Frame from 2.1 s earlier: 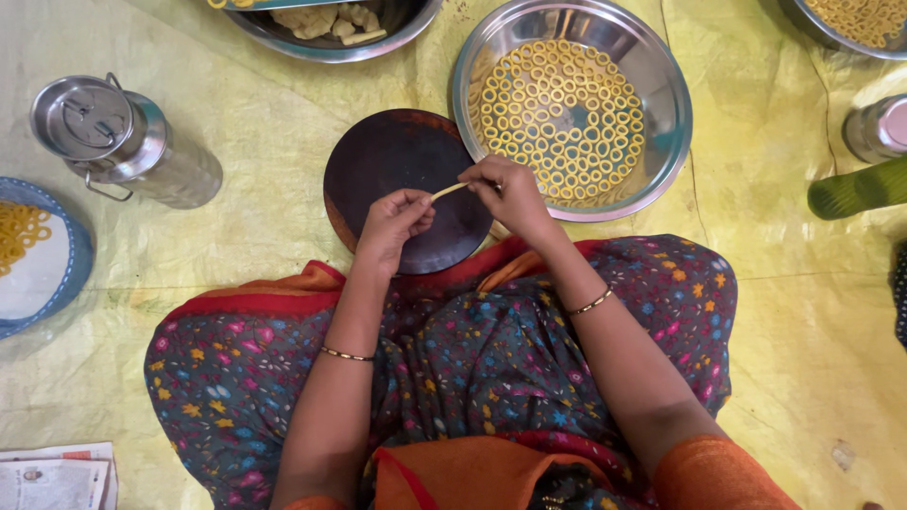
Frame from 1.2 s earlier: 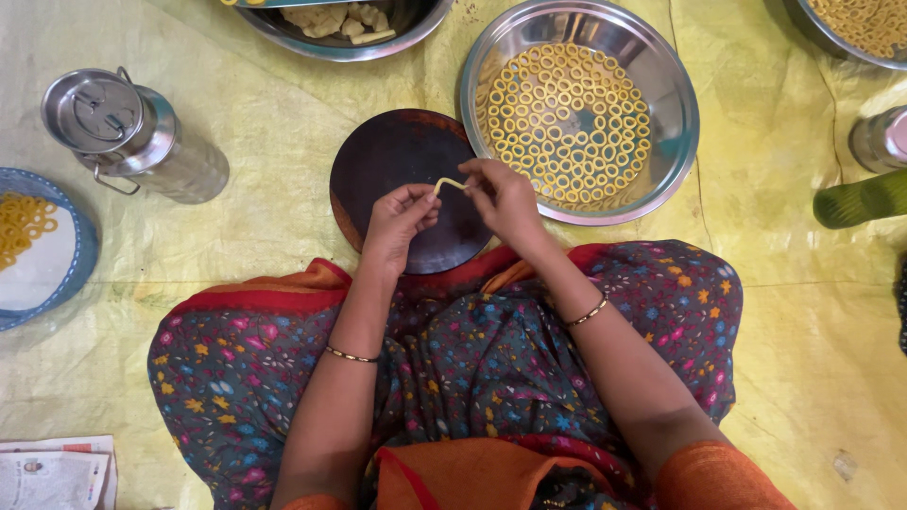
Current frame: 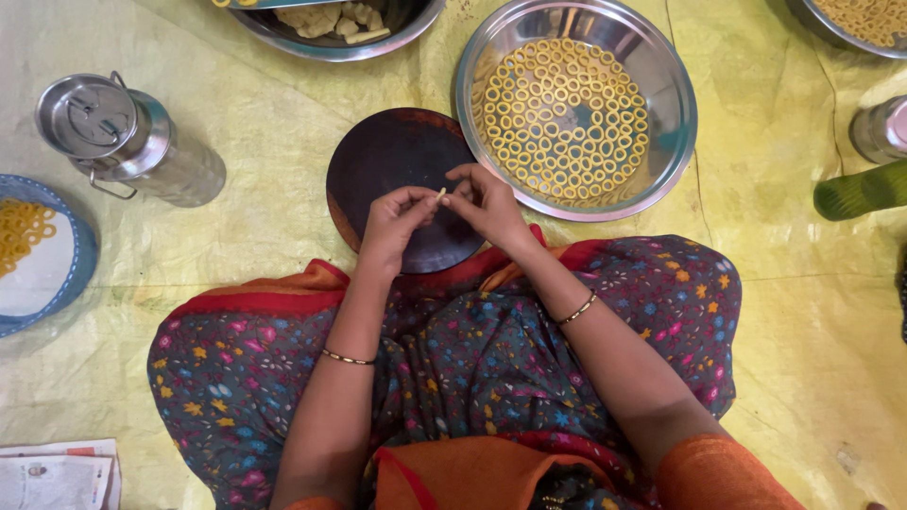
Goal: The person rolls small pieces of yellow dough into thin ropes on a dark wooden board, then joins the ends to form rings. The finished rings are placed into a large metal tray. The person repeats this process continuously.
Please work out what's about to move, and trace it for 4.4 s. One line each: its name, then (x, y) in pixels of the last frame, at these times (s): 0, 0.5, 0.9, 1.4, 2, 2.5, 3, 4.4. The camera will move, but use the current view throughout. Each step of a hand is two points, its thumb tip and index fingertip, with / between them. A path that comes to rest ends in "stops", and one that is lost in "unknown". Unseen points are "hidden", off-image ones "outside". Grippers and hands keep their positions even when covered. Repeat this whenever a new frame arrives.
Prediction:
small yellow dough piece (ring): (442, 195) (441, 200) (445, 209) (452, 201) (447, 209) (449, 205) (444, 200) (415, 184)
left hand: (433, 199)/(438, 198) (428, 199)/(433, 199) (437, 209)/(439, 208) (435, 207)/(434, 205) (442, 208)/(444, 202) (441, 211)/(443, 207) (435, 204)/(442, 204) (411, 189)/(418, 180)
right hand: (445, 200)/(450, 178) (451, 202)/(440, 185) (448, 214)/(446, 204) (457, 201)/(454, 193) (453, 207)/(447, 185) (459, 200)/(452, 176) (455, 188)/(453, 170) (451, 201)/(448, 189)

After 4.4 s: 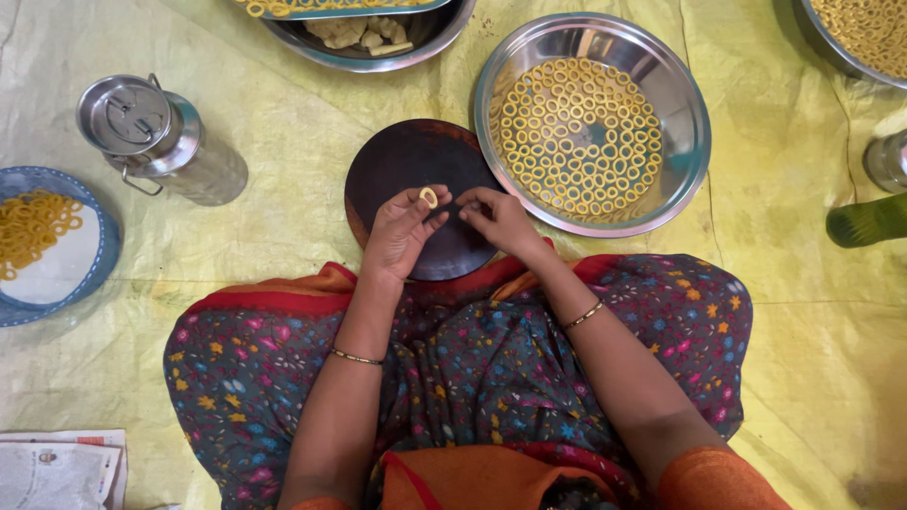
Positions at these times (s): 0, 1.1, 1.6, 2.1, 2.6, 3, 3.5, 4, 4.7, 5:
small yellow dough piece (ring): (428, 197) (423, 190) (422, 204) (439, 201) (456, 202) (498, 173) (625, 128) hidden hidden hidden
left hand: (425, 201)/(432, 193) (421, 200)/(426, 189) (409, 194)/(419, 204) (409, 186)/(438, 203) (449, 207)/(462, 210) (452, 214)/(458, 213) (438, 211)/(438, 207) (441, 208)/(441, 202) (433, 202)/(434, 197) (423, 201)/(425, 197)
right hand: (463, 215)/(461, 204) (459, 222)/(457, 209) (458, 223)/(457, 210) (459, 210)/(458, 197) (465, 206)/(461, 200) (508, 168)/(507, 162) (623, 129)/(626, 126) (588, 150)/(591, 144) (592, 158)/(592, 155) (600, 157)/(595, 153)

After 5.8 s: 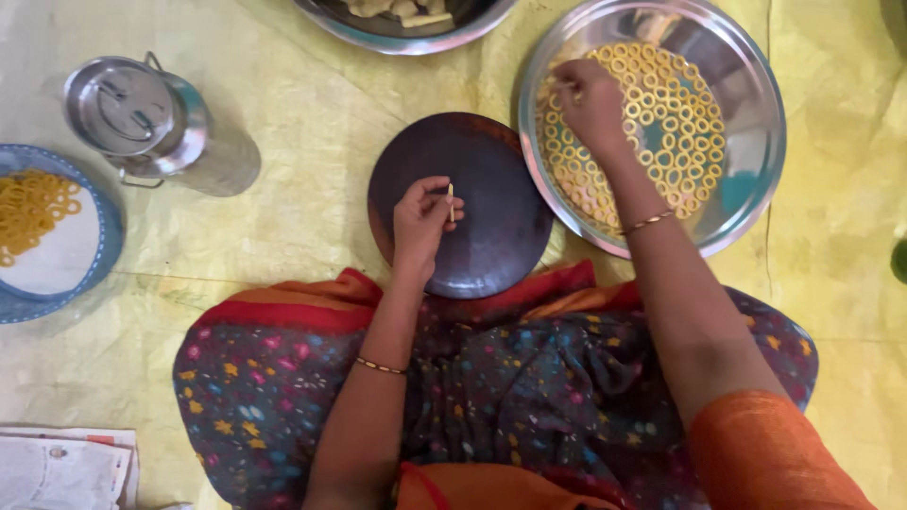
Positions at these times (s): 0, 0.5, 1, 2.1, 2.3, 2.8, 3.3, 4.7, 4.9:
thin yellow dough scrap: (451, 204) (451, 222) hidden hidden hidden (576, 198) (584, 192) hidden hidden
yellow dough rope: (427, 20) hidden hidden (459, 211) (455, 213) (465, 210) (459, 215) (473, 254) (468, 262)
large round steel tray of dough rings: (652, 126) (652, 126) (652, 126) (652, 126) (652, 126) (652, 126) (681, 137) (708, 121) (708, 120)
left hand: (450, 198)/(448, 183) (447, 191)/(456, 195) (440, 186)/(449, 194) (462, 195)/(468, 183) (454, 196)/(463, 183) (450, 206)/(454, 160) (482, 168)/(454, 117) (506, 262)/(493, 203) (501, 272)/(484, 214)
right hand: (558, 83)/(559, 73) (415, 22)/(438, 34) (408, 13)/(427, 13) (492, 207)/(490, 181) (536, 206)/(538, 191) (551, 187)/(553, 172) (560, 179)/(560, 166) (562, 188)/(577, 172) (548, 189)/(563, 171)

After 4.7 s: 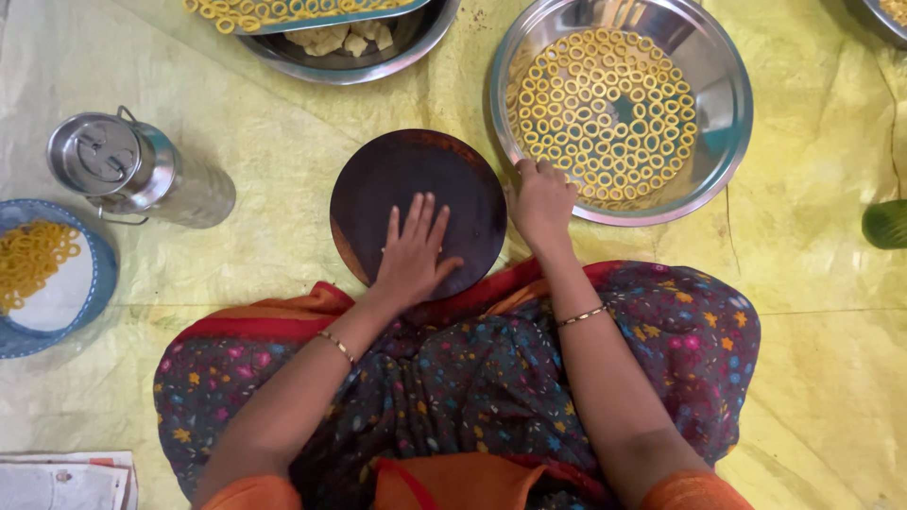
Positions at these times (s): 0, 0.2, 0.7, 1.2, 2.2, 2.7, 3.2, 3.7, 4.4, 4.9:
yellow dough rope: (411, 249) (406, 257) (413, 233) (416, 225) (423, 214) (428, 255) (428, 223) (431, 216) (429, 248) (422, 237)
left hand: (460, 260)/(442, 206) (458, 271)/(435, 217) (469, 223)/(445, 166) (475, 198)/(446, 148) (490, 175)/(475, 128) (502, 292)/(500, 236) (477, 209)/(465, 156) (474, 186)/(447, 138) (461, 264)/(440, 212) (456, 233)/(434, 180)
right hand: (510, 187)/(522, 170) (494, 188)/(505, 170) (491, 183)/(494, 171) (483, 181)/(487, 171) (487, 171)/(494, 153) (484, 168)/(492, 151) (497, 159)/(506, 143) (494, 164)/(504, 144) (493, 170)/(504, 150) (496, 163)/(509, 141)

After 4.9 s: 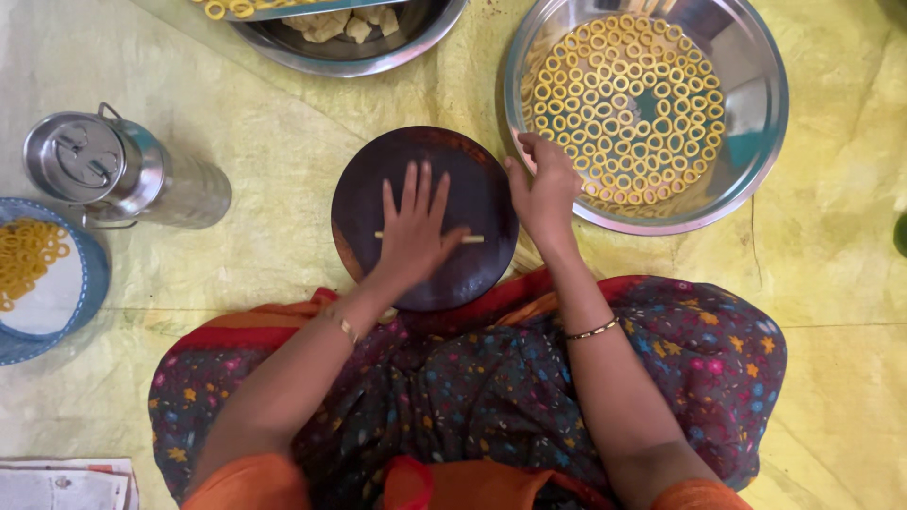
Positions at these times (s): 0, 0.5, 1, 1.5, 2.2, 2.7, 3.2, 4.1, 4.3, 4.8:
yellow dough rope: (429, 237) (427, 211) (423, 246) (428, 188) (441, 196) (456, 157) stops
left hand: (466, 232)/(443, 176) (465, 164)/(413, 119) (487, 297)/(471, 232) (502, 159)/(470, 102) (509, 178)/(471, 115) (376, 269)/(330, 241) (452, 301)/(431, 289) (452, 298)/(423, 298) (449, 289)/(428, 292) (442, 282)/(433, 282)
right hand: (511, 159)/(525, 136) (524, 146)/(561, 108) (527, 146)/(558, 113) (539, 139)/(554, 115) (552, 133)/(561, 108) (523, 204)/(529, 189) (548, 281)/(562, 261) (495, 299)/(513, 278) (497, 290)/(516, 274) (489, 284)/(510, 261)

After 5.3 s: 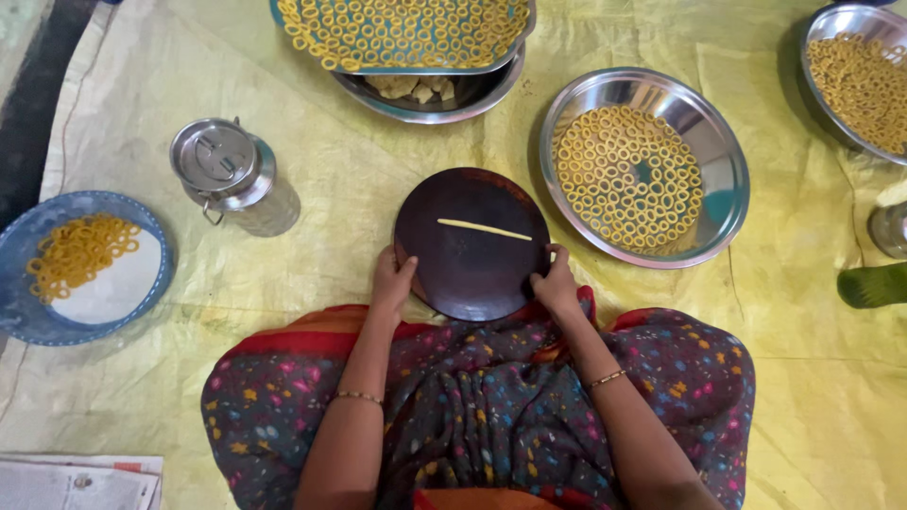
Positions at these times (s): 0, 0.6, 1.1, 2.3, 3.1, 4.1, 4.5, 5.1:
yellow dough rope: (485, 228) (485, 228) (485, 228) (475, 252) (472, 256) (467, 260) (464, 225) (465, 264)
left hand: (413, 259)/(400, 245) (422, 281)/(418, 270) (426, 282)/(419, 272) (406, 263)/(402, 259) (406, 266)/(401, 262) (399, 255)/(409, 262) (395, 255)/(405, 257) (383, 251)/(400, 256)
right hand: (534, 274)/(552, 246) (538, 257)/(555, 224) (540, 249)/(549, 223) (458, 269)/(476, 223) (452, 275)/(463, 229) (427, 279)/(442, 228) (406, 193)/(426, 156) (405, 284)/(422, 237)

